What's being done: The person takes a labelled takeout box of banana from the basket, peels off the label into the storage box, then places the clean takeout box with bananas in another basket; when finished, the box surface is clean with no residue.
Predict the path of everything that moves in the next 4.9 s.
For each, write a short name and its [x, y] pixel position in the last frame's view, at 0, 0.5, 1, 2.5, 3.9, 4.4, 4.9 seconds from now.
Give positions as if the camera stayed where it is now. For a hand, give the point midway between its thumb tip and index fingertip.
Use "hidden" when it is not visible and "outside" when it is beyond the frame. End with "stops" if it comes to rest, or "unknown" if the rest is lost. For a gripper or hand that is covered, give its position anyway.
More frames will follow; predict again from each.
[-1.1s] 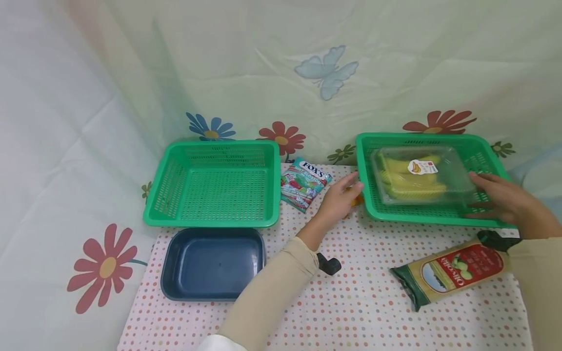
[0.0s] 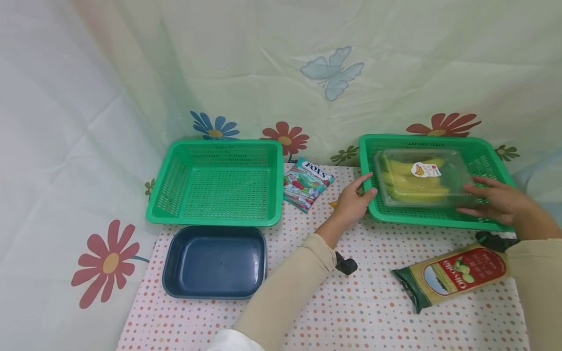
clear plastic takeout box of bananas: [425, 177] [425, 178] [429, 176] [423, 230] [357, 267] [348, 260] [345, 258]
white banana label sticker: [426, 170] [426, 170] [430, 168] [424, 220] [355, 261] [345, 254] [343, 251]
right hand: [483, 180] [483, 179] [491, 177] [496, 230] [418, 273] [406, 266] [402, 265]

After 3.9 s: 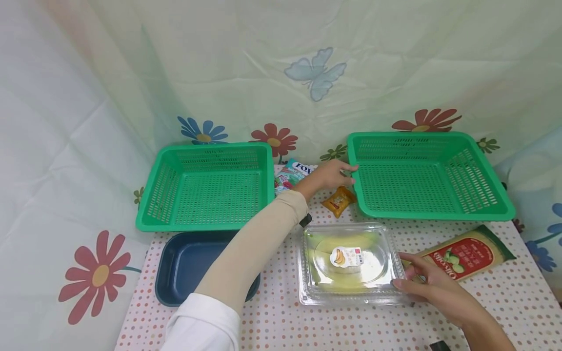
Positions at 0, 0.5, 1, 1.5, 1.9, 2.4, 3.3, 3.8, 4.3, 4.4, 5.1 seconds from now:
clear plastic takeout box of bananas: [350, 263] [340, 257] [337, 255] stops
white banana label sticker: [347, 257] [337, 251] [335, 248] stops
left hand: [369, 174] [369, 175] [370, 174] [370, 174] [372, 174] [360, 177] [322, 224] [329, 233] [331, 246] stops
right hand: [408, 266] [397, 260] [393, 259] [389, 258] [390, 259] [398, 246] [348, 237] [337, 241] stops

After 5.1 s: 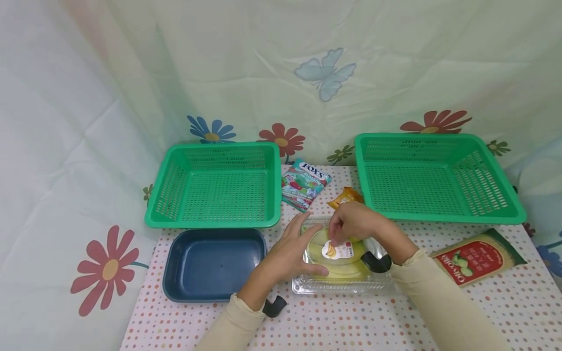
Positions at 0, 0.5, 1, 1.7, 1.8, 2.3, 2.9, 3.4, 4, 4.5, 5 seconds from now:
white banana label sticker: [338, 251] [340, 250] [342, 248] [336, 246] [337, 243] [338, 239] [317, 231] [293, 229] [268, 236] [262, 244] [258, 248]
right hand: [345, 242] [347, 241] [348, 240] [347, 238] [347, 238] [349, 234] [328, 226] [304, 225] [284, 230] [278, 239] [272, 245]

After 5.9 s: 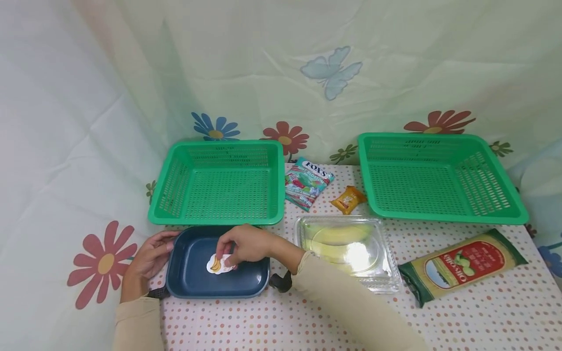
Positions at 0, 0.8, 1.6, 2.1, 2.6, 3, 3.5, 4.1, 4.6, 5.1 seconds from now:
left hand: [189, 240] [188, 241] [187, 241] [188, 241] [188, 241] [188, 241] [186, 238] [194, 237] [281, 231] [326, 250]
right hand: [235, 263] [227, 257] [232, 262] [239, 263] [244, 266] [245, 265] [263, 263] [350, 233] [395, 235] [400, 249]

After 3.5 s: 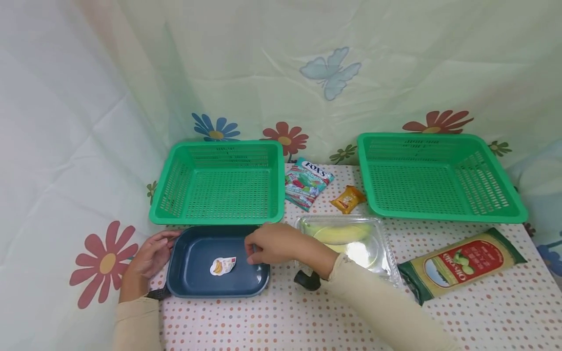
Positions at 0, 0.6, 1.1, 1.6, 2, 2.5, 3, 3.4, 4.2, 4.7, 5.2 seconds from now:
clear plastic takeout box of bananas: [346, 253] [346, 253] [346, 253] [346, 253] [346, 253] [346, 254] [346, 254] [346, 254] [324, 231] [262, 180] [232, 173]
left hand: [187, 238] [195, 235] [281, 230] [325, 249] [321, 243] [321, 245] [322, 244] [322, 244] [286, 219] [227, 183] [201, 172]
right hand: [263, 262] [350, 231] [394, 233] [399, 248] [395, 248] [394, 249] [395, 248] [396, 247] [389, 226] [325, 184] [283, 172]

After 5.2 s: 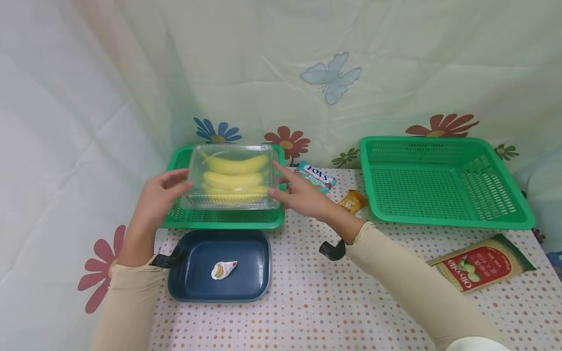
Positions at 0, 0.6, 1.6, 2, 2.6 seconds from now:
clear plastic takeout box of bananas: [232, 176] [224, 178] [224, 185] [224, 186] hidden
left hand: [202, 175] [198, 174] [200, 186] [200, 187] unknown
right hand: [283, 175] [268, 176] [264, 185] [264, 186] unknown

